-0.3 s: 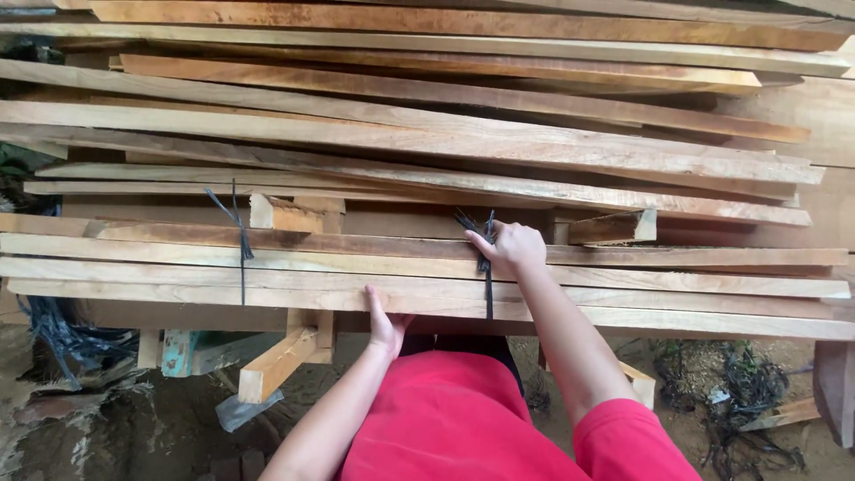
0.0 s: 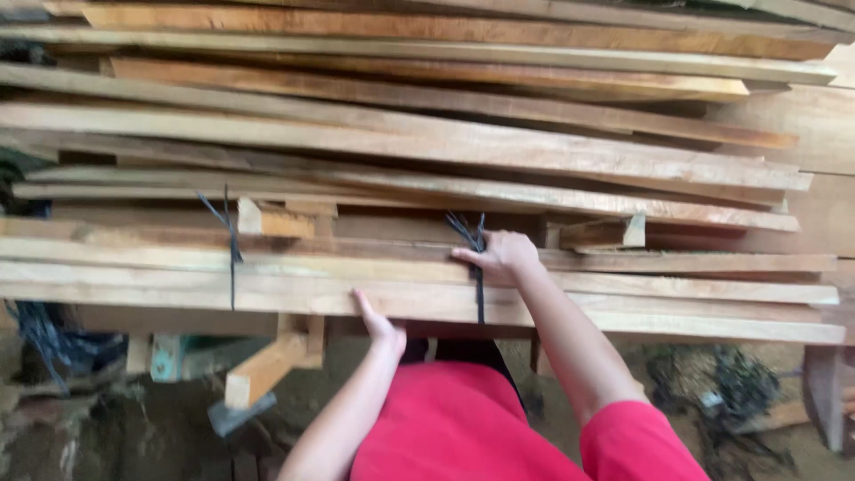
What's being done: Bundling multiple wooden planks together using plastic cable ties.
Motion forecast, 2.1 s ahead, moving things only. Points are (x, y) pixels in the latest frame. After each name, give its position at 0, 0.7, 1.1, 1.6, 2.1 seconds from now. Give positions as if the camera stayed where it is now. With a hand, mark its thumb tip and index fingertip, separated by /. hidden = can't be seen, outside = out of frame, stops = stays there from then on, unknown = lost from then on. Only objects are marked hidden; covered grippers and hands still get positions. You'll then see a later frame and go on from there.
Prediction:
left hand: (349, 291)/(366, 292) (341, 297)/(351, 300) stops
right hand: (453, 255)/(483, 257) (435, 257)/(455, 245) (444, 246)/(456, 236) (465, 228)/(481, 246) (461, 252)/(484, 257)

